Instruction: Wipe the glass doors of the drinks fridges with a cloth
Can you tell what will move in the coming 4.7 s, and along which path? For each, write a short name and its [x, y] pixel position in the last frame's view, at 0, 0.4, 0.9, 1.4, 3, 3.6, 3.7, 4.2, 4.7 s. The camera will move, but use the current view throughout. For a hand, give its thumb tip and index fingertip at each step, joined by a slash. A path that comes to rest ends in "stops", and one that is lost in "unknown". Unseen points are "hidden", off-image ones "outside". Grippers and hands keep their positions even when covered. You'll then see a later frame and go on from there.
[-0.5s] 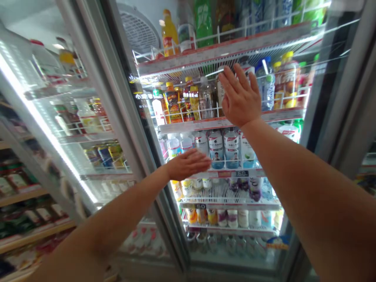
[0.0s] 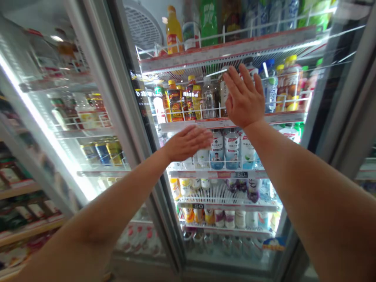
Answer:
crumpled beige cloth: hidden hidden [192, 109] [185, 116] [195, 138] [192, 158] [185, 165] [187, 195] [198, 197]
left hand: [198, 143]/[212, 135] [203, 142]/[216, 134] [193, 130]/[199, 114] [189, 136]/[194, 120] [188, 147]/[194, 134] [160, 178]/[141, 169] [159, 174]/[140, 164] [156, 180]/[146, 170] [155, 180]/[147, 170]

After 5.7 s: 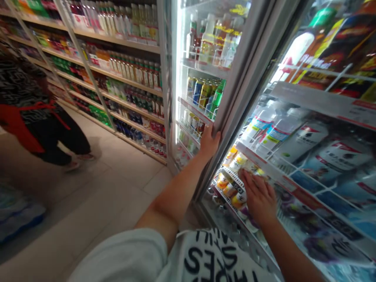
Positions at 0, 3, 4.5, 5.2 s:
crumpled beige cloth: [248, 175] [108, 83] hidden hidden
framed glass fridge door: [206, 78] [78, 54] [80, 85] [83, 72]
left hand: [217, 132]/[214, 124] [21, 113]/outside [53, 65]/[3, 43] [54, 68]/[4, 41]
right hand: [250, 187]/[242, 173] [114, 96]/[107, 80] unknown

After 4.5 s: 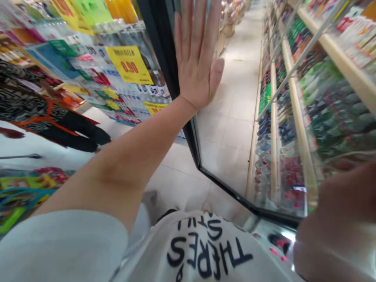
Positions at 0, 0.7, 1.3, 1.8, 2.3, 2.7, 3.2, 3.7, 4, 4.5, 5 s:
crumpled beige cloth: hidden hidden hidden hidden hidden outside [367, 51] outside outside outside outside
framed glass fridge door: [258, 86] [310, 53] outside outside outside outside outside outside outside outside outside
left hand: [223, 61]/[202, 4] [227, 65]/[209, 1] [237, 49]/[224, 12] [270, 23]/outside [284, 21]/outside [296, 14]/outside [295, 30]/outside [306, 32]/outside [317, 29]/outside [322, 48]/[352, 8] [313, 44]/[335, 8]

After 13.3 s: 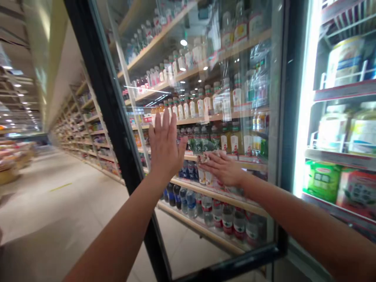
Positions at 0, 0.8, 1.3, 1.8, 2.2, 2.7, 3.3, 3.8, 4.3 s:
crumpled beige cloth: [209, 159] [248, 137] [219, 147] [232, 132] [221, 143] [278, 153] [197, 133] [223, 127] [247, 78]
framed glass fridge door: [200, 125] [199, 121] [198, 126] [199, 127] [197, 121] [200, 126] [196, 123] [200, 117] [201, 116]
left hand: [186, 137]/[178, 119] [189, 152]/[179, 138] [190, 154]/[180, 140] [191, 155]/[181, 141] [190, 154]/[179, 140] [190, 156]/[181, 142] [189, 156]/[180, 142] [165, 100]/[154, 80] [166, 102]/[155, 84]
right hand: [213, 170]/[200, 164] [236, 149]/[241, 135] [218, 155]/[210, 147] [219, 146]/[220, 132] [219, 155]/[213, 143] [264, 157]/[274, 145] [196, 149]/[185, 140] [219, 140]/[213, 127] [236, 85]/[243, 72]

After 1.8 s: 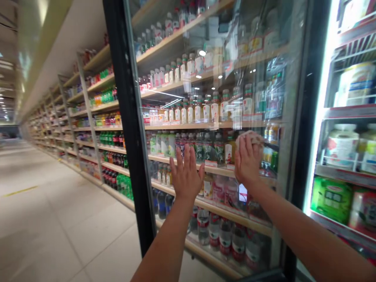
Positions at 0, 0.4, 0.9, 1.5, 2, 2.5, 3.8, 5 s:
crumpled beige cloth: [251, 141] [236, 153] [293, 168] [212, 140] [241, 135] [267, 87] [225, 116] [210, 107]
framed glass fridge door: [214, 133] [213, 127] [215, 132] [212, 128] [219, 122] [218, 122] [220, 124] [217, 123]
left hand: [202, 164]/[192, 147] [201, 163]/[192, 146] [201, 165]/[193, 149] [201, 165]/[193, 148] [183, 100]/[174, 75] [183, 102]/[173, 80] stops
right hand: [234, 156]/[238, 140] [232, 165]/[228, 152] [277, 171]/[287, 159] [209, 157]/[199, 146] [235, 149]/[230, 135] [256, 93]/[263, 81] [219, 132]/[213, 116] [206, 123]/[197, 109]

